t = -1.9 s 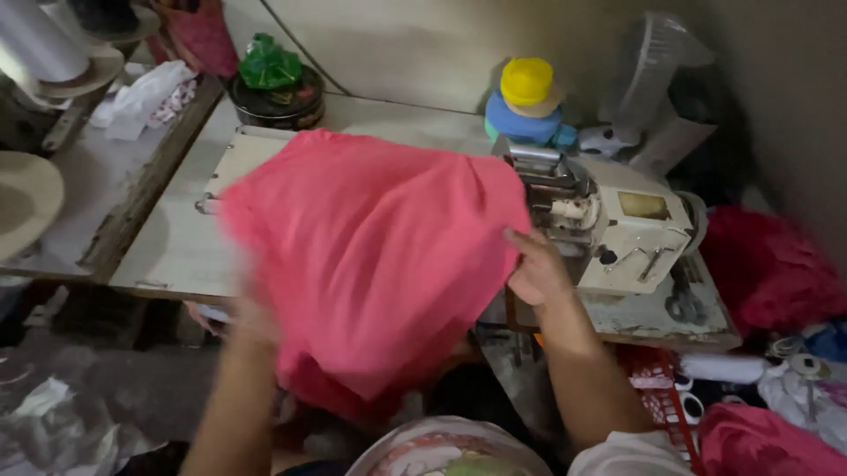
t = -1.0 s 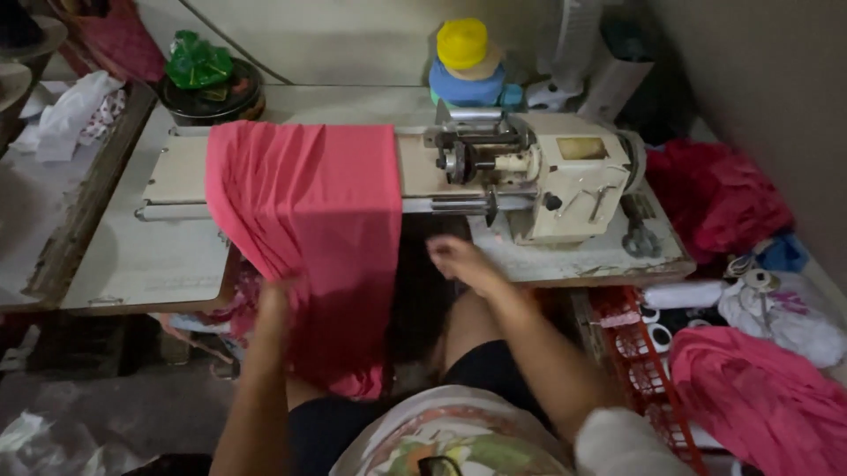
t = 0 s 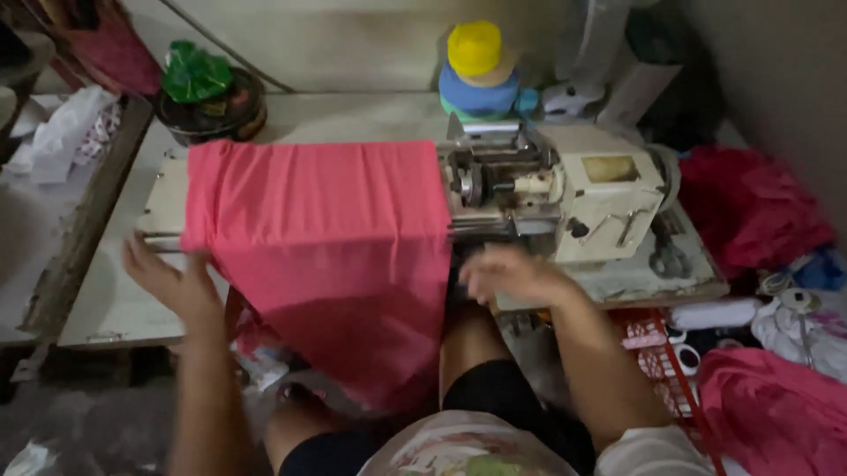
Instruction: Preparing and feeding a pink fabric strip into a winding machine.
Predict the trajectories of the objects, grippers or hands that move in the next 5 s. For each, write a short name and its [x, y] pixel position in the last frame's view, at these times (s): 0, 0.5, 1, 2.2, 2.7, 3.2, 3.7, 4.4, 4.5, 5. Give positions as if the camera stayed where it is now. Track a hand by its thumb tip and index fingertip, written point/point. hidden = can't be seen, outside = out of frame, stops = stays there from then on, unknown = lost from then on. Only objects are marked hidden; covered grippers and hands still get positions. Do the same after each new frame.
pink fabric: [337, 251] [339, 263] [327, 251] [376, 256] [381, 258] [384, 259] [388, 263] [393, 255] stops
left hand: [212, 249]/[160, 220] [276, 325]/[282, 310] [196, 220]/[160, 197] [363, 382]/[365, 384] [373, 385]/[382, 378] [387, 385]/[388, 376] [389, 378]/[396, 377] [373, 378]/[388, 362] [374, 390]/[384, 366] [376, 370]/[385, 356]
right hand: [478, 254]/[471, 264] [431, 281]/[419, 257] [493, 191]/[492, 186] [482, 310]/[469, 308] [494, 302]/[478, 296] [498, 304]/[485, 302] [502, 301]/[486, 292] [494, 302]/[482, 290] [494, 303]/[483, 290] [492, 305]/[480, 296]

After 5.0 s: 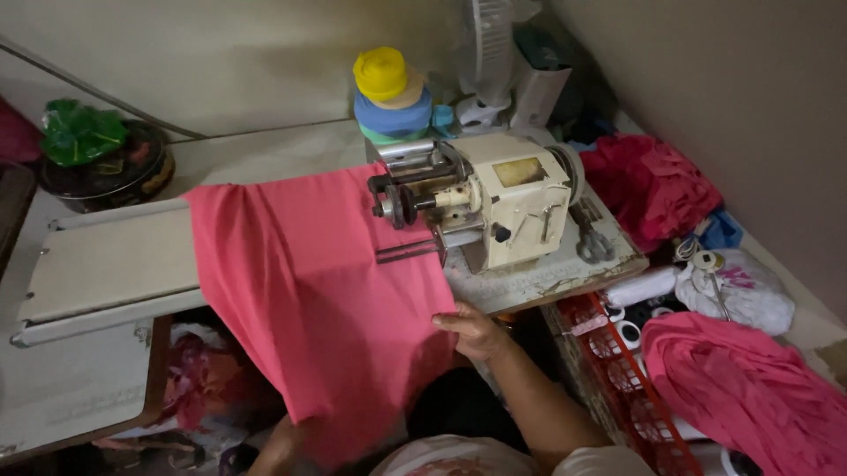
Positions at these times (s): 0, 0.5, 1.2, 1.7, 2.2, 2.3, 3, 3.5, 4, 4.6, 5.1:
pink fabric: [324, 291] [330, 289] [325, 285] [324, 280] [332, 277] [332, 277] [322, 259] [274, 222] [280, 206] [272, 184] [277, 191]
hinged metal winding roller: [405, 149] [405, 149] [405, 149] [405, 149] [405, 149] [405, 149] [405, 149] [405, 149] [383, 132] [427, 175] [432, 168]
left hand: [324, 416]/[335, 398] [321, 416]/[325, 401] [325, 412]/[329, 399] [316, 402]/[323, 396] [322, 392]/[326, 400] [321, 389]/[324, 392] [285, 305]/[288, 300] [344, 189]/[353, 177] [400, 160]/[391, 171] [395, 152]/[400, 166] [398, 163]/[398, 176]
right hand: [433, 323]/[421, 316] [429, 325]/[418, 319] [427, 327]/[412, 314] [424, 326]/[410, 317] [423, 325]/[411, 325] [423, 324]/[411, 320] [412, 291]/[408, 287] [467, 191]/[468, 185] [401, 136]/[381, 126] [412, 154]/[413, 161] [413, 156]/[408, 154]

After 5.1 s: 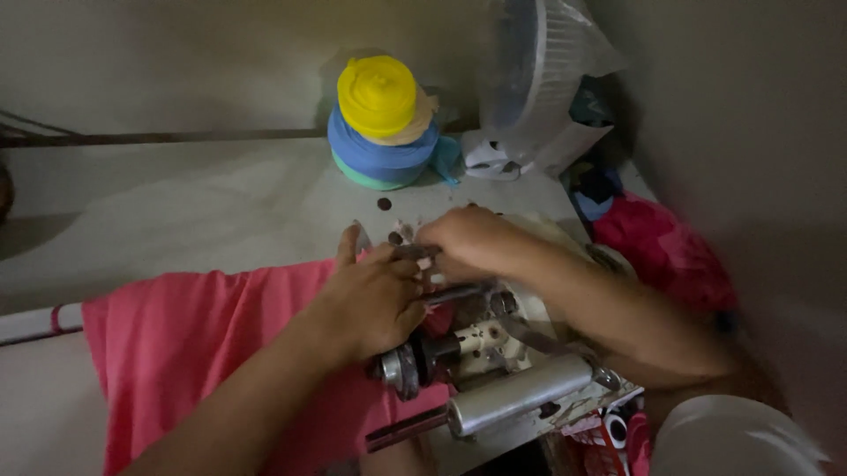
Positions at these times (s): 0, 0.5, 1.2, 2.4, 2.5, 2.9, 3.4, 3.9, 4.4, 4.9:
pink fabric: [225, 350] [228, 351] [263, 382] [292, 386] [291, 381] [284, 386] [292, 385] [236, 359] [235, 357] [229, 351]
hinged metal winding roller: [520, 394] [520, 394] [520, 394] [439, 195] [434, 197] [429, 208] [427, 209] [433, 209] [429, 210] [416, 219]
left hand: [429, 300]/[418, 299] [420, 291]/[401, 289] [397, 226]/[431, 203] [399, 232]/[424, 205] [388, 214]/[410, 190] [402, 231]/[390, 148] [414, 231]/[361, 129] [409, 226]/[371, 130] [397, 225]/[356, 137] [390, 234]/[374, 149]
right hand: [439, 263]/[428, 250] [412, 254]/[417, 255] [493, 255]/[477, 219] [423, 212]/[422, 191] [420, 214]/[417, 195] [413, 218]/[405, 194] [419, 213]/[400, 189] [422, 228]/[413, 194] [420, 226]/[394, 182] [409, 226]/[397, 209]

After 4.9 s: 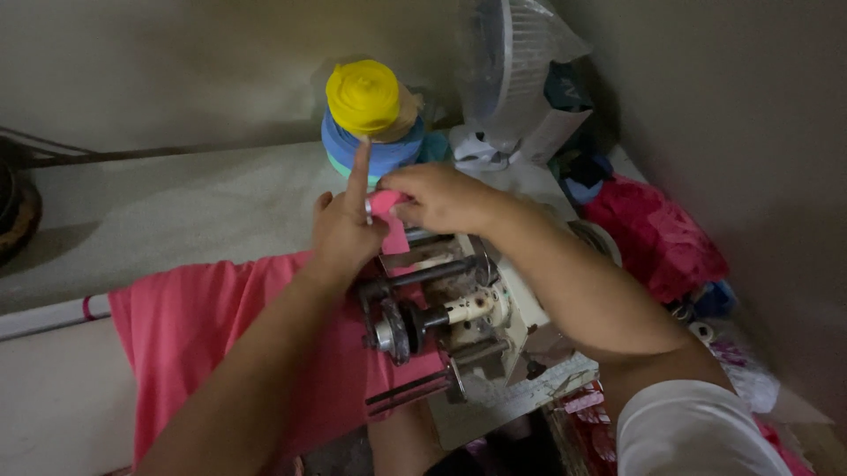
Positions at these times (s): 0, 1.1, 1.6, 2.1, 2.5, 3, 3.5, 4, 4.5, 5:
pink fabric: [238, 337] [300, 351] [272, 340] [305, 369] [286, 408] [286, 404] [283, 404] [283, 405] [289, 406] [289, 407]
hinged metal winding roller: [400, 204] [405, 211] [411, 255] stops
left hand: [379, 220]/[358, 142] [387, 225]/[377, 144] outside outside/[270, 462] outside outside outside outside outside outside
right hand: [393, 209]/[382, 194] [394, 223]/[390, 211] [505, 471]/[485, 459] [464, 427]/[438, 418] [433, 412]/[416, 411] [419, 428]/[429, 436] [419, 433]/[402, 431] [418, 426]/[402, 429] [418, 427]/[404, 436] [420, 421]/[397, 413]

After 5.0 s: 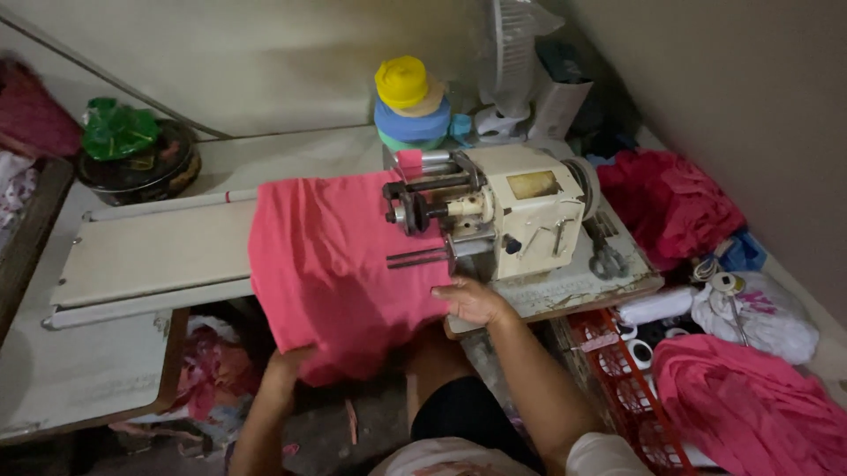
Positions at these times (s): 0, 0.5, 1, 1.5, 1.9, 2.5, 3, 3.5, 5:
left hand: [321, 353]/[320, 346] [325, 354]/[322, 346] [305, 343]/[302, 330] [308, 357]/[316, 343] [319, 347]/[310, 339] [291, 345]/[295, 332] [305, 340]/[301, 325] [311, 353]/[306, 345] [284, 333]/[288, 323]

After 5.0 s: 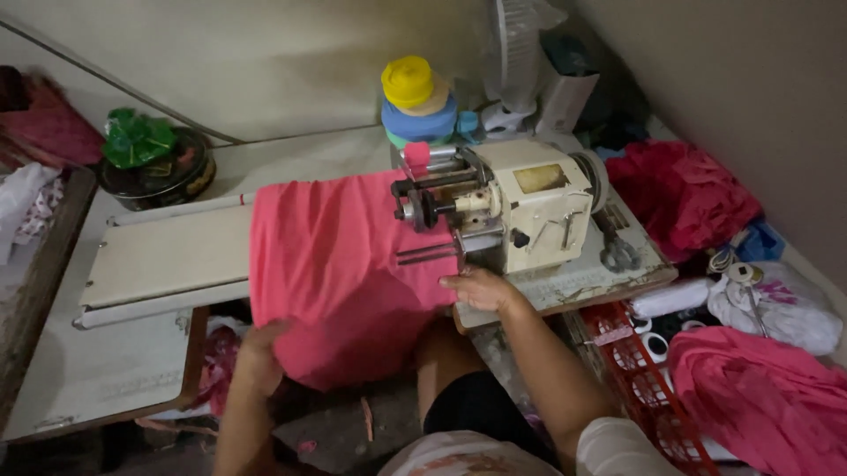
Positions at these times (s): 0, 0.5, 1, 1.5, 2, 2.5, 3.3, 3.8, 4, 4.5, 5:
left hand: [295, 329]/[299, 319] [312, 343]/[311, 335] [306, 324]/[296, 323] [302, 325]/[296, 307] [308, 316]/[300, 310] [297, 318]/[294, 305] [303, 327]/[299, 321] [296, 315]/[294, 307] [300, 315]/[288, 306] [301, 330]/[295, 314] [318, 343]/[316, 329]

